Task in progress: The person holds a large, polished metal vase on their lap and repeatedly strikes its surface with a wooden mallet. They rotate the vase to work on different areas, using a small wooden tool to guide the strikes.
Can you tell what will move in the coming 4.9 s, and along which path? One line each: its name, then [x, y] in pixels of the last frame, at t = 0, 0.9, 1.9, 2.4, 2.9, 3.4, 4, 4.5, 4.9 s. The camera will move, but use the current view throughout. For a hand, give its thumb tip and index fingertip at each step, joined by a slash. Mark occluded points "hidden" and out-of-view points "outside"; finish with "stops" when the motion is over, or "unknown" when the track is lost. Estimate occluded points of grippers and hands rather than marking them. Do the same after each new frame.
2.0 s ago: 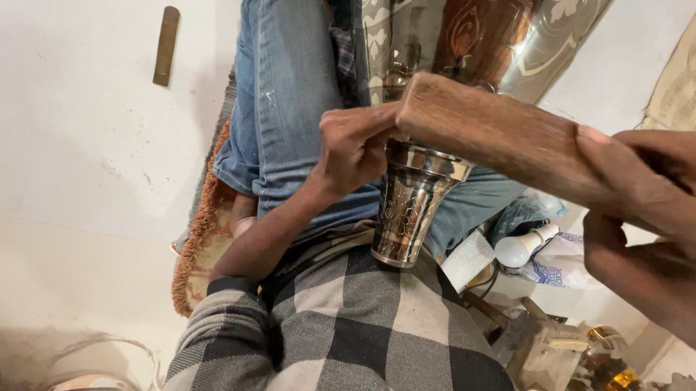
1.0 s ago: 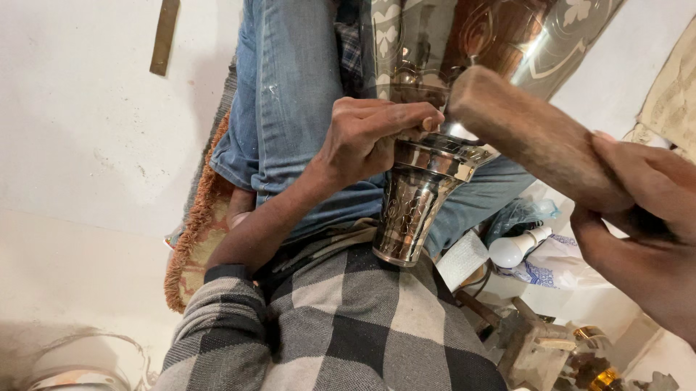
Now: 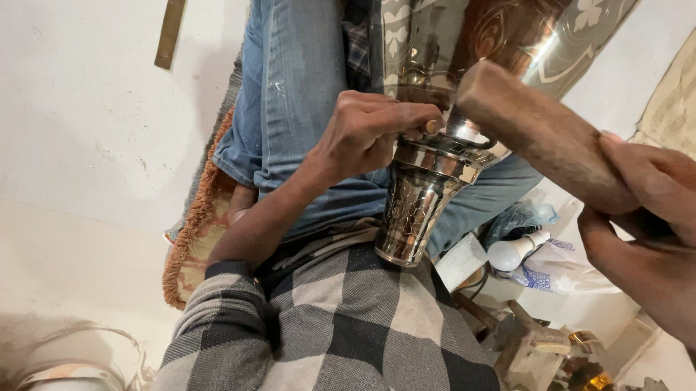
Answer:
wooden mallet stick: [558, 147] [518, 134] [515, 135] [484, 114] [480, 130] [595, 128] [426, 181] [440, 174] [464, 178]
small chisel tool: [432, 127] hidden hidden hidden hidden [352, 66] [481, 101] [480, 119] [474, 123]
large polished metal vase: [478, 46] [481, 44] [483, 42] [482, 40] [479, 47] [472, 46] outside [437, 1] [427, 4]
left hand: [404, 109]/[435, 112] [388, 125]/[407, 118] [388, 123]/[404, 130] [378, 125]/[397, 117] [372, 129]/[379, 131] [371, 85]/[366, 62] [440, 104]/[487, 90] [445, 106]/[493, 106] [442, 111]/[481, 107]
right hand: [590, 210]/[605, 134] [603, 206]/[563, 127] [590, 203]/[551, 124] [589, 181]/[525, 102] [570, 190]/[508, 111] [524, 146]/[558, 125] [394, 208]/[406, 199] [410, 208]/[435, 185] [440, 222]/[463, 196]

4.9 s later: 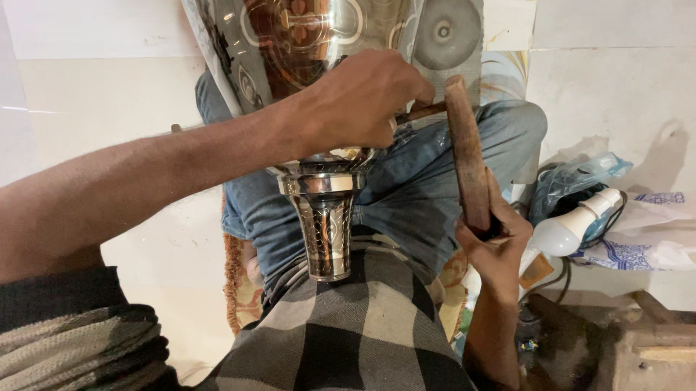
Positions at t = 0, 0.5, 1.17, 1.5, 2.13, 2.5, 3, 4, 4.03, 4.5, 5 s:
wooden mallet stick: [469, 163] [472, 168] [480, 168] [466, 170] [485, 175] [481, 173] [460, 170] [502, 203] [479, 195] [465, 200] [484, 190]
small chisel tool: [422, 112] [423, 118] [421, 129] [420, 137] [416, 144] [416, 147] [414, 151] [401, 160] [401, 160] [396, 163] [401, 112]
large polished metal vase: [310, 46] [308, 47] [310, 40] [312, 42] [314, 41] [316, 42] [320, 46] [322, 43] [324, 44] [325, 45] [329, 44]
left hand: [382, 117]/[422, 94] [390, 120]/[422, 103] [391, 131]/[429, 114] [385, 127]/[423, 125] [380, 132]/[424, 132] [383, 135]/[427, 132] [375, 136]/[423, 137] [367, 137]/[396, 147] [369, 136]/[398, 148] [362, 142]/[388, 153] [356, 113]/[403, 103]
right hand: [461, 218]/[475, 183] [445, 222]/[466, 187] [428, 221]/[448, 185] [416, 219]/[441, 187] [418, 219]/[444, 192] [420, 219]/[445, 196] [421, 221]/[446, 202] [428, 220]/[449, 207] [427, 221]/[448, 206] [434, 230]/[460, 213] [436, 232]/[454, 215]

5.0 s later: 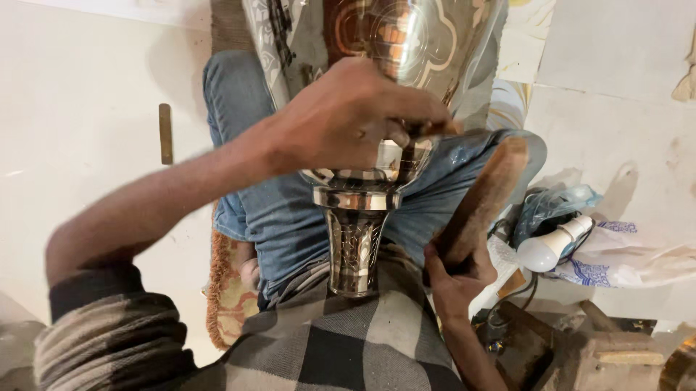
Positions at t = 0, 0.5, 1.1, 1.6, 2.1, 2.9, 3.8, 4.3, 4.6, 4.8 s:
wooden mallet stick: [482, 206] [467, 151] [286, 61] [354, 98] [355, 91] [469, 155] [471, 169] [482, 155] [497, 142] [481, 137]
small chisel tool: [437, 129] [338, 130] [347, 131] hidden hidden [413, 149] [417, 140] [419, 135] [426, 141] [421, 145]
large polished metal vase: [375, 49] [377, 70] [376, 83] [377, 42] [374, 37] [382, 53] stops
left hand: [388, 123]/[441, 121] [335, 142]/[323, 104] [337, 143]/[333, 115] [344, 141]/[359, 122] [351, 142]/[371, 123] [366, 158]/[435, 139] [376, 168]/[415, 147] [375, 143]/[424, 116] [373, 147]/[433, 125] [365, 153]/[428, 125]
right hand: [432, 242]/[451, 227] [440, 214]/[460, 180] [456, 111]/[358, 19] [485, 127]/[391, 75] [473, 119]/[408, 71] [479, 206]/[499, 157] [495, 215]/[518, 172] [468, 215]/[497, 168] [522, 202]/[543, 157] [514, 198]/[531, 151]

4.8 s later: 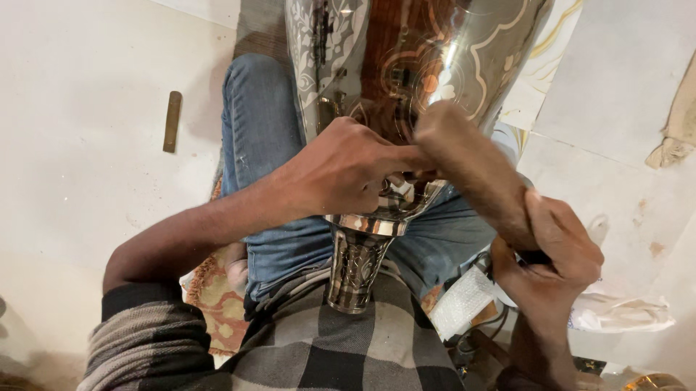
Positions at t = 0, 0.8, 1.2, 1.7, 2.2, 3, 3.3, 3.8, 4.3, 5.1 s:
wooden mallet stick: [481, 177] [424, 142] [393, 146] [332, 115] [400, 156] [416, 214] [433, 194] [502, 187] [437, 210] [470, 213]
small chisel tool: [424, 175] hidden hidden [364, 173] [385, 175] [416, 179] [404, 193] [400, 191] [415, 185] [417, 196]
large polished metal vase: [405, 81] [406, 78] [403, 80] [403, 67] [399, 84] [366, 96] [356, 97] [350, 95] [346, 97] [352, 93]
left hand: [370, 173]/[434, 158] [365, 164]/[386, 148] [353, 173]/[364, 162] [350, 181]/[357, 161] [357, 177]/[362, 166] [366, 205]/[414, 164] [367, 206]/[406, 178] [355, 207]/[393, 177] [364, 194]/[406, 178] [365, 201]/[414, 180]
right hand: [503, 238]/[525, 198] [523, 194]/[482, 136] [514, 191]/[433, 124] [470, 159]/[387, 92] [525, 198]/[446, 136] [404, 256]/[432, 217] [433, 247]/[461, 207] [485, 257]/[514, 215] [440, 270]/[463, 223] [429, 263]/[455, 233]

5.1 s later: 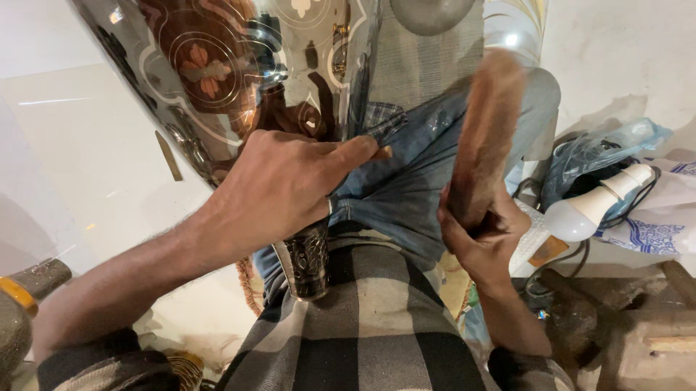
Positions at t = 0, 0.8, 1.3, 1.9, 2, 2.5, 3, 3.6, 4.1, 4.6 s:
wooden mallet stick: [484, 141] [445, 124] [442, 130] [519, 125] [480, 141] [515, 152] [550, 142] [560, 111] [453, 117] [521, 124]
small chisel tool: [380, 153] [364, 146] [372, 152] [426, 132] [424, 128] [417, 142] [423, 140] [416, 121] [426, 123] [436, 125]
large polished metal vase: [250, 76] [259, 85] [281, 83] [289, 79] [286, 83] [290, 77] [290, 81] [295, 88] [283, 102] [301, 89]
left hand: [323, 178]/[367, 137] [325, 189]/[345, 135] [344, 168]/[345, 143] [380, 153]/[402, 124] [369, 152]/[404, 117] [386, 131]/[415, 126] [388, 133]/[403, 133] [352, 154]/[386, 116] [341, 160]/[344, 125] [378, 149]/[408, 120]
right hand: [448, 213]/[466, 171] [472, 192]/[473, 131] [505, 183]/[505, 114] [473, 196]/[498, 155] [466, 210]/[486, 164] [448, 215]/[471, 186] [466, 205]/[495, 182] [485, 182]/[503, 153] [531, 182]/[530, 98] [498, 196]/[533, 159]

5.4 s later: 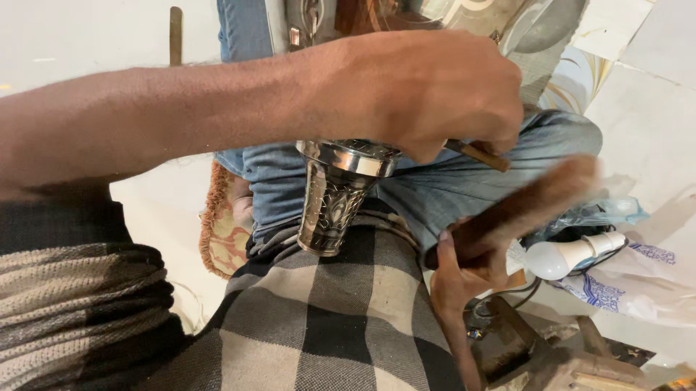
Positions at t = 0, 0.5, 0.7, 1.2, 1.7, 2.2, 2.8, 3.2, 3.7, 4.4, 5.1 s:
wooden mallet stick: [517, 212] [506, 195] [517, 192] [672, 165] [565, 153] [507, 204] [566, 238] [565, 216] [627, 199] [612, 116] [492, 201]
small chisel tool: [478, 155] [485, 151] [493, 142] [473, 110] [489, 120] [487, 152] [493, 166] [512, 161] [507, 117] [428, 97] [462, 146]
large polished metal vase: [386, 20] [382, 23] [383, 27] [389, 41] [392, 42] [382, 24] [380, 23] [359, 38] [371, 51] [383, 58] [380, 18]
left hand: [454, 135]/[497, 138] [447, 131]/[474, 128] [461, 129]/[505, 116] [409, 128]/[455, 91] [424, 123]/[483, 95] [466, 118]/[500, 131] [490, 129]/[466, 129] [481, 126]/[466, 132] [419, 112]/[485, 91] [364, 126]/[403, 83] [428, 100]/[483, 121]
right hand: [447, 233]/[479, 224] [455, 230]/[485, 209] [466, 242]/[504, 215] [590, 225]/[630, 206] [553, 225]/[592, 195] [448, 240]/[487, 218] [454, 227]/[484, 226] [469, 233]/[506, 221] [547, 218]/[584, 221] [568, 188]/[617, 148] [444, 246]/[493, 214]

